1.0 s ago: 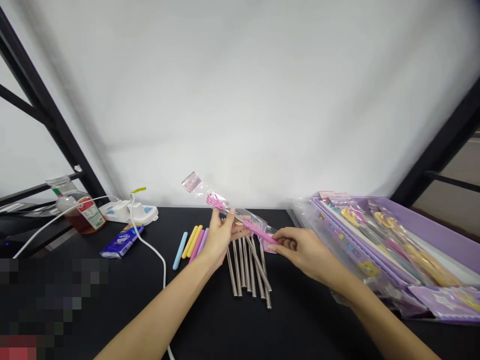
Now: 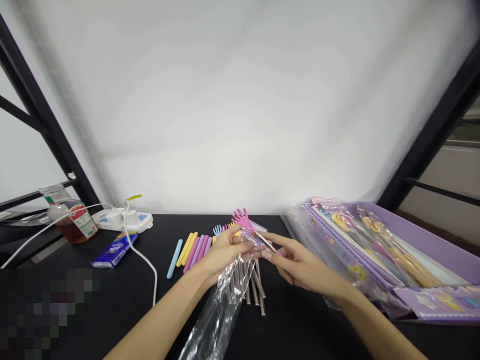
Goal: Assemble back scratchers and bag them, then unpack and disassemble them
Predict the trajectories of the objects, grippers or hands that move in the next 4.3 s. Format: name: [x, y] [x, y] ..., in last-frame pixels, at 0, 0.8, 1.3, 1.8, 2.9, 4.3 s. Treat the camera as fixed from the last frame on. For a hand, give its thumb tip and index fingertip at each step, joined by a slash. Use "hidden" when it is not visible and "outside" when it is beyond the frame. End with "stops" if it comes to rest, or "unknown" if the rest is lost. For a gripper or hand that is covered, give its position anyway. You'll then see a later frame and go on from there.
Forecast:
pink claw back scratcher with metal rod: [259, 236] [277, 231] [273, 245] [294, 220] [324, 196] [293, 212]
pink handle sleeve: [282, 254] [297, 247] [298, 252] [307, 256] [343, 210] [277, 237]
clear plastic bag: [217, 310] [219, 311] [223, 313] [216, 304] [324, 246] [324, 259]
small purple label card: [251, 238] [260, 243] [265, 248] [273, 237] [270, 246] [270, 246]
left hand: [262, 241]/[256, 233] [263, 241]/[268, 243] [269, 250]/[272, 245] [245, 229]/[246, 224] [271, 248]/[279, 232] [266, 237]/[271, 240]
right hand: [264, 251]/[254, 236] [274, 242]/[266, 243] [279, 248]/[270, 247] [279, 233]/[282, 247] [326, 219]/[326, 216] [280, 215]/[287, 208]

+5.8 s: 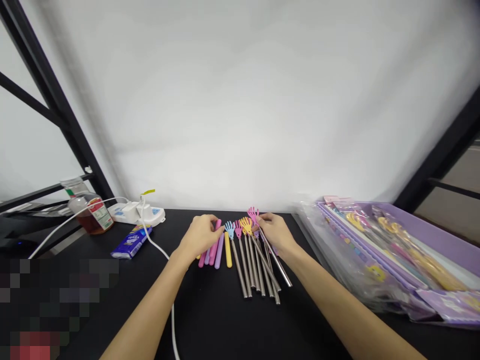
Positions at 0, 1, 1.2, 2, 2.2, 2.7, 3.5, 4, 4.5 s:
pink claw back scratcher with metal rod: [271, 248] [243, 246] [243, 246] hidden hidden hidden hidden hidden hidden
bunch of metal rods with colored claws: [253, 262] [252, 258] [252, 256] [256, 252] [254, 253] [255, 251] [251, 247] [252, 250] [252, 250]
left hand: [222, 226]/[219, 229] [232, 242]/[229, 246] [243, 242]/[236, 247] [262, 333]/[274, 255] [258, 307]/[268, 256] [280, 300]/[279, 263] [292, 271]/[279, 251] [295, 261]/[283, 246] [401, 264]/[396, 248]
right hand: [254, 217]/[254, 221] [252, 239]/[251, 241] [253, 236]/[254, 243] [278, 257]/[276, 248] [276, 253]/[277, 251] [275, 252]/[270, 243] [294, 248]/[285, 237] [308, 243]/[300, 236] [424, 250]/[420, 248]

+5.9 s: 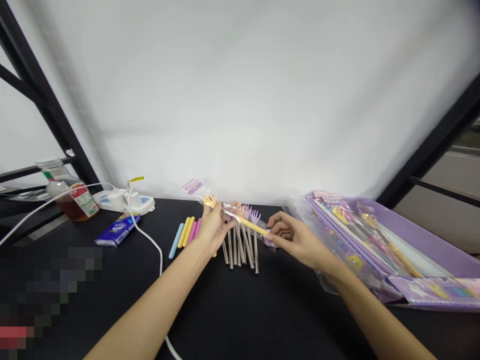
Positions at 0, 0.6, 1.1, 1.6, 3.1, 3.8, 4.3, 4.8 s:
yellow claw back scratcher with metal rod: [231, 214] [237, 216] [243, 223] [250, 225] [278, 208] [308, 202] [285, 218] [301, 202]
yellow handle sleeve: [254, 227] [261, 237] [264, 236] [274, 236] [294, 231] [318, 243] [309, 255] [327, 244]
clear plastic bag: [229, 212] [242, 220] [241, 221] [227, 215] [231, 302] [224, 299] [231, 291] [301, 270]
small purple label card: [193, 186] [199, 191] [203, 194] [186, 201] [263, 235] [284, 216] [272, 235] [270, 237]
left hand: [222, 201]/[218, 196] [209, 195]/[212, 193] [223, 202]/[212, 189] [207, 198]/[206, 193] [275, 254]/[272, 218] [264, 243]/[263, 209] [252, 227]/[251, 210] [271, 197]/[263, 184]
right hand: [265, 236]/[272, 231] [272, 242]/[270, 230] [275, 244]/[277, 232] [276, 236]/[277, 235] [272, 227]/[274, 228] [288, 213]/[293, 220] [272, 235]/[284, 241] [290, 220]/[301, 219]

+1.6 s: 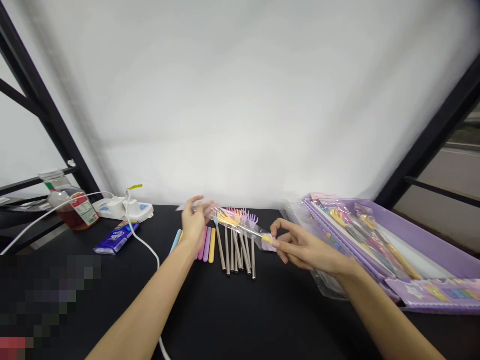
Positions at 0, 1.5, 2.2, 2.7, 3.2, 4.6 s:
yellow claw back scratcher with metal rod: [246, 230] [274, 212] [303, 205] [282, 222] [296, 206] [333, 194]
yellow handle sleeve: [270, 240] [291, 235] [314, 246] [307, 259] [323, 247] [354, 232]
clear plastic bag: [225, 220] [227, 308] [219, 306] [226, 297] [294, 275] [328, 249]
small purple label card: [184, 207] [259, 240] [280, 220] [270, 239] stops
left hand: [204, 204]/[203, 198] [271, 259]/[268, 222] [260, 248]/[259, 213] [249, 232]/[248, 214] [267, 201]/[259, 188] [335, 248]/[332, 237]
right hand: [272, 241]/[274, 239] [268, 231]/[271, 232] [283, 217]/[289, 224] [270, 239]/[281, 245] [285, 224]/[297, 223] [328, 193]/[323, 191]

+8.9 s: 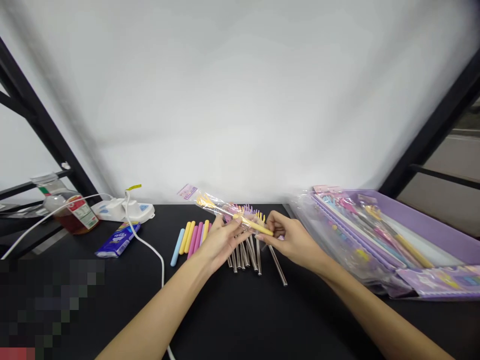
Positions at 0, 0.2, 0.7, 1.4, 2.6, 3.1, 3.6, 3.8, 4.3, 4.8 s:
yellow claw back scratcher with metal rod: [229, 213] [228, 216] [296, 209] [278, 212] [269, 231] [281, 207] [282, 217] [288, 210] [332, 193] [308, 220]
yellow handle sleeve: [257, 227] [262, 225] [339, 240] [293, 226] [289, 235] [293, 223] [301, 233] [308, 247] [350, 210] [327, 230]
clear plastic bag: [227, 212] [217, 210] [189, 206] [224, 300] [220, 296] [217, 294] [246, 282] [273, 273] [327, 234] [330, 247]
small purple label card: [187, 191] [169, 197] [164, 199] [260, 224] [261, 220] [265, 227] [274, 234] stops
left hand: [245, 217]/[237, 204] [218, 203]/[214, 198] [195, 203]/[193, 196] [264, 228]/[264, 224] [263, 229]/[267, 230] [266, 233]/[268, 229] [240, 215]/[242, 208] [238, 210]/[237, 200] [306, 225]/[306, 215] [289, 253]/[294, 230]
right hand: [258, 234]/[273, 233] [271, 231]/[282, 230] [305, 215]/[285, 205] [269, 221]/[264, 219] [265, 235]/[260, 238] [275, 217]/[276, 222] [282, 228]/[290, 235] [271, 218]/[282, 229] [329, 209]/[330, 204] [316, 226]/[310, 221]

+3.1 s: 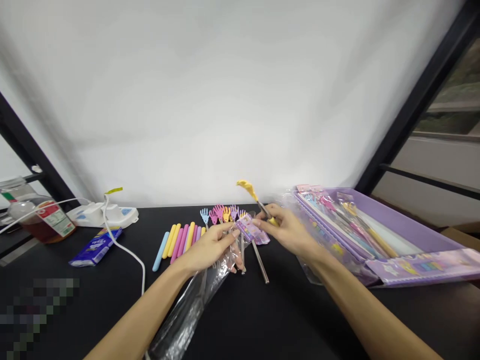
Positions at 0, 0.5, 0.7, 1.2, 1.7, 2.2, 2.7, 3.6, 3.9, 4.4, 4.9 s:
yellow claw back scratcher with metal rod: [263, 207] [266, 216] [270, 210] [311, 192] [291, 219] [296, 208] [250, 208] [312, 211] [248, 216] [241, 217] [240, 236]
yellow handle sleeve: [274, 222] [283, 231] [288, 245] [327, 207] [308, 228] [312, 222] [230, 226] [194, 233] [189, 229] [183, 246] hidden
clear plastic bag: [197, 297] [228, 283] [254, 272] [307, 232] [310, 243] [314, 243] [309, 242] stops
small purple label card: [248, 227] [259, 233] stops
left hand: [247, 233]/[251, 229] [223, 216]/[226, 209] [221, 211]/[221, 201] [286, 223]/[287, 214] [272, 251]/[277, 228] [266, 238]/[267, 225] [234, 229]/[232, 229] [208, 234]/[197, 249] [197, 222]/[194, 226] [194, 227]/[199, 223] [211, 231]/[212, 230]
right hand: [256, 217]/[258, 221] [266, 227]/[273, 233] [253, 218]/[264, 229] [309, 208]/[310, 203] [297, 224]/[292, 220] [295, 218]/[296, 216] [240, 208]/[251, 200] [321, 172]/[320, 193] [255, 179]/[253, 187] [241, 198]/[236, 209] [226, 207]/[231, 207]

